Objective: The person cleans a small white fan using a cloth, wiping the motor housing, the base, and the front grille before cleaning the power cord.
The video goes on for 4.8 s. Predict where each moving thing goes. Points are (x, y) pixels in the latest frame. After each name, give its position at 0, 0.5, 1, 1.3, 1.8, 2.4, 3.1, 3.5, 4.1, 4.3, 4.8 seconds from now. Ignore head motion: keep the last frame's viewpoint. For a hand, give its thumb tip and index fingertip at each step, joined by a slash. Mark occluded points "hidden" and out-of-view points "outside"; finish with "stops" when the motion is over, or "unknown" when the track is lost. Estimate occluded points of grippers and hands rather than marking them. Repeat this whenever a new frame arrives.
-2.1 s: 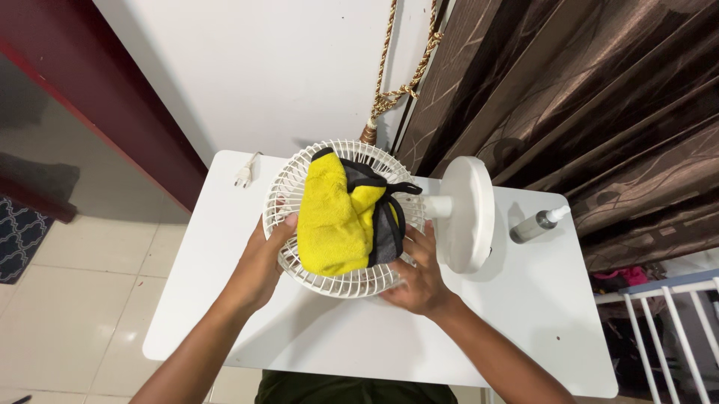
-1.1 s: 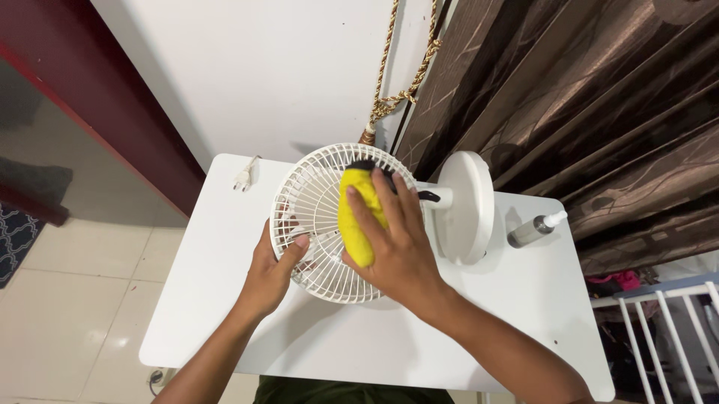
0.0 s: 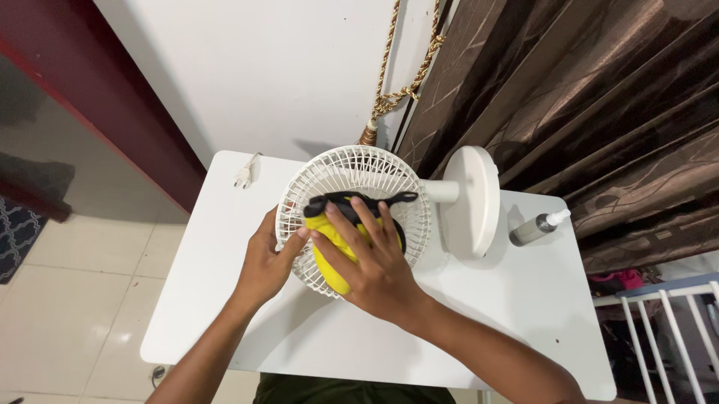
yellow and gray cloth: (346, 240) (376, 213) (342, 234) (393, 187) (344, 213) (383, 186) (374, 184) (343, 232) (400, 246) (366, 249) (345, 216)
left hand: (303, 230)/(297, 205) (303, 215)/(298, 208) (300, 224)/(304, 203) (303, 221)/(303, 196) (312, 238)/(306, 204) (311, 233)/(295, 193) (309, 227)/(300, 188) (310, 230)/(302, 190) (304, 217)/(298, 186) (306, 222)/(300, 187) (303, 228)/(296, 194)
right hand: (334, 263)/(314, 234) (356, 247)/(353, 202) (332, 256)/(315, 231) (375, 212)/(382, 168) (323, 239)/(317, 209) (364, 213)/(371, 165) (359, 208)/(361, 170) (330, 252)/(316, 230) (381, 267)/(386, 241) (346, 271)/(339, 252) (317, 286)/(323, 214)

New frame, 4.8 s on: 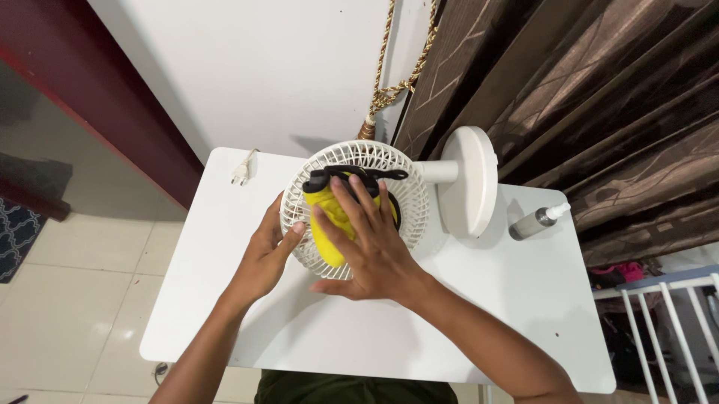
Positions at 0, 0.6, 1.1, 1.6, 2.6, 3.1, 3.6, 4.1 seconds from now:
yellow and gray cloth: (343, 213) (340, 231) (337, 229) (303, 227) (286, 198) (301, 186) (308, 181) (283, 216)
left hand: (301, 225)/(293, 190) (305, 240)/(293, 200) (342, 261)/(300, 226) (278, 222)/(263, 205) (298, 177)/(276, 168) (318, 167)/(296, 141) (325, 167)/(301, 142) (293, 205)/(272, 184)
right hand: (315, 284)/(320, 211) (327, 262)/(356, 186) (326, 263)/(365, 166) (353, 259)/(388, 168) (360, 205)/(393, 157) (360, 209)/(392, 160) stops

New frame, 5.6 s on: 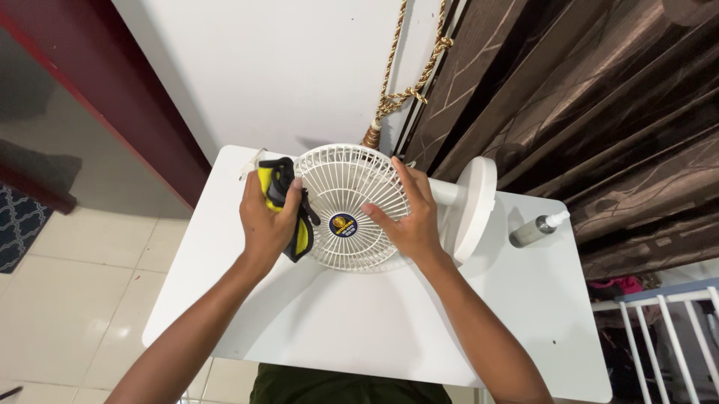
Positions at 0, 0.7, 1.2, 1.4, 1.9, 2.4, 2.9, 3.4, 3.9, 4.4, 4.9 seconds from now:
small white desk fan: (357, 209) (352, 210) (348, 202) (350, 200) (353, 195) (363, 199) (365, 198) (363, 189) (360, 200) (356, 210) (357, 201)
yellow and gray cloth: (286, 205) (340, 164) (377, 179) (375, 184) (454, 191) (512, 184) (499, 186) (487, 210) (485, 221) (393, 221) (344, 232)
left hand: (298, 180)/(281, 178) (387, 171)/(373, 139) (361, 141)/(352, 93) (355, 160)/(341, 105) (410, 178)/(423, 145) (376, 171)/(346, 149) (367, 191)/(333, 147) (365, 245)/(340, 194) (340, 258)/(326, 203) (321, 280)/(328, 232) (318, 280)/(320, 230)
right hand: (364, 208)/(395, 159) (366, 206)/(396, 156) (353, 223)/(403, 149) (356, 248)/(398, 168) (441, 207)/(454, 183) (520, 189)/(511, 177) (494, 194)/(492, 183) (481, 222)/(485, 209) (481, 233)/(482, 222) (400, 244)/(399, 216) (347, 271)/(334, 229)

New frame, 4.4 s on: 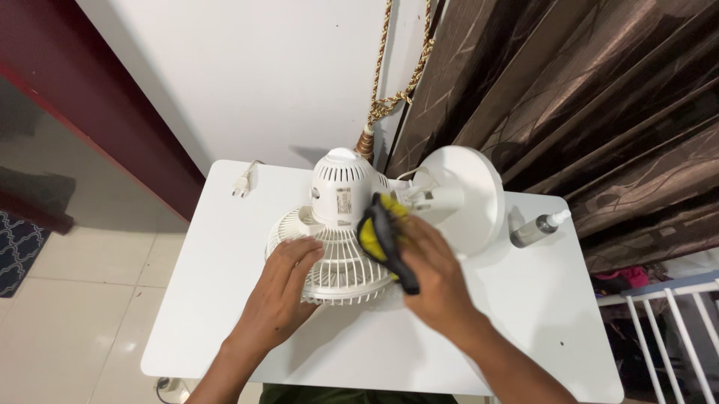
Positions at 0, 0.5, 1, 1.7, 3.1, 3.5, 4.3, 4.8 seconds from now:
small white desk fan: (348, 224) (350, 214) (346, 221) (343, 227) (348, 238) stops
yellow and gray cloth: (386, 236) (335, 251) (375, 258) (364, 275) (422, 201) (378, 200) (354, 266) (392, 243)
left hand: (316, 299)/(320, 251) (313, 299)/(311, 249) (308, 305)/(321, 251) (292, 299)/(315, 254) (310, 310)/(324, 272) (351, 275)/(311, 200) (349, 247)/(335, 190) (350, 257)/(324, 191)
right hand: (395, 259)/(392, 231) (342, 290)/(325, 249) (383, 287)/(370, 254) (379, 305)/(362, 276) (441, 233)/(433, 187) (401, 232)/(389, 179) (368, 312)/(347, 265) (419, 280)/(395, 242)

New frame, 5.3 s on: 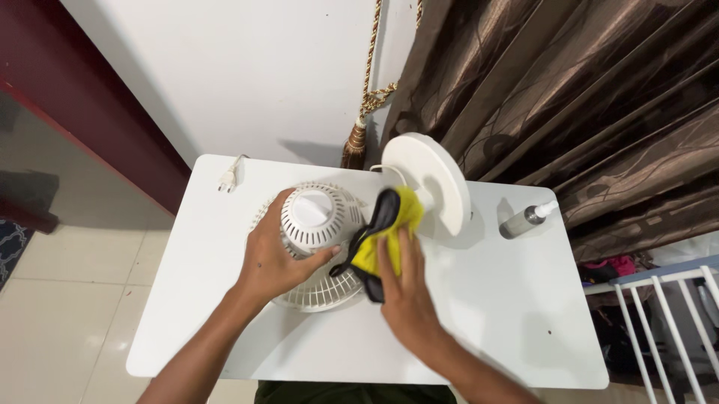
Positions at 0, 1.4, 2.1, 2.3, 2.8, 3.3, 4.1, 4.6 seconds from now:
small white desk fan: (321, 233) (313, 240) (293, 239) (292, 237) (290, 241) stops
yellow and gray cloth: (384, 238) (393, 289) (446, 184) (441, 181) (378, 214) (363, 224) (371, 241) (370, 213)
left hand: (336, 249)/(302, 189) (317, 268)/(273, 194) (385, 251)/(379, 217) (374, 240)/(363, 225) (339, 233)/(336, 196) (336, 251)/(317, 225) (331, 244)/(316, 216) (334, 247)/(316, 208)
right hand: (397, 279)/(382, 233) (403, 319)/(394, 286) (440, 221)/(443, 193) (438, 217)/(438, 189) (390, 252)/(379, 207) (378, 238)/(354, 200) (373, 273)/(368, 235) (367, 229)/(375, 203)

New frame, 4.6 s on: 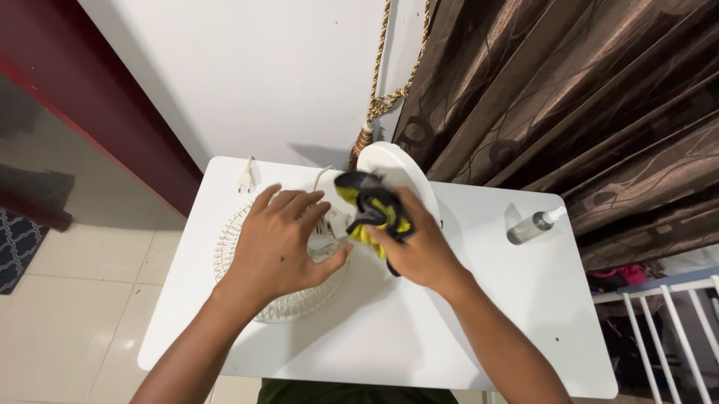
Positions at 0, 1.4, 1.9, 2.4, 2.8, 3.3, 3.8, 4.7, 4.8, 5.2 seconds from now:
small white desk fan: (292, 241) (286, 243) (286, 243) (286, 243) (286, 243) (286, 243) (291, 242) (357, 280) (363, 280) (368, 282)
yellow and gray cloth: (374, 213) (378, 207) (409, 232) (405, 236) (404, 235) (380, 240) (381, 211) (398, 186) (393, 179) (377, 178)
left hand: (338, 246)/(321, 208) (326, 194)/(339, 169) (366, 248)/(395, 223) (399, 323)/(421, 299) (387, 270)/(372, 214) (373, 261)/(386, 214) (313, 250)/(296, 201) (383, 327)/(370, 253) (400, 330)/(379, 252) (420, 323)/(395, 256)
right hand: (371, 229)/(379, 204) (410, 237)/(401, 207) (421, 234)/(412, 212) (426, 228)/(417, 229) (419, 239)/(415, 210) (387, 264)/(383, 212) (396, 232)/(382, 195) (407, 200)/(410, 176) (403, 192)/(408, 168) (388, 193)/(388, 166)

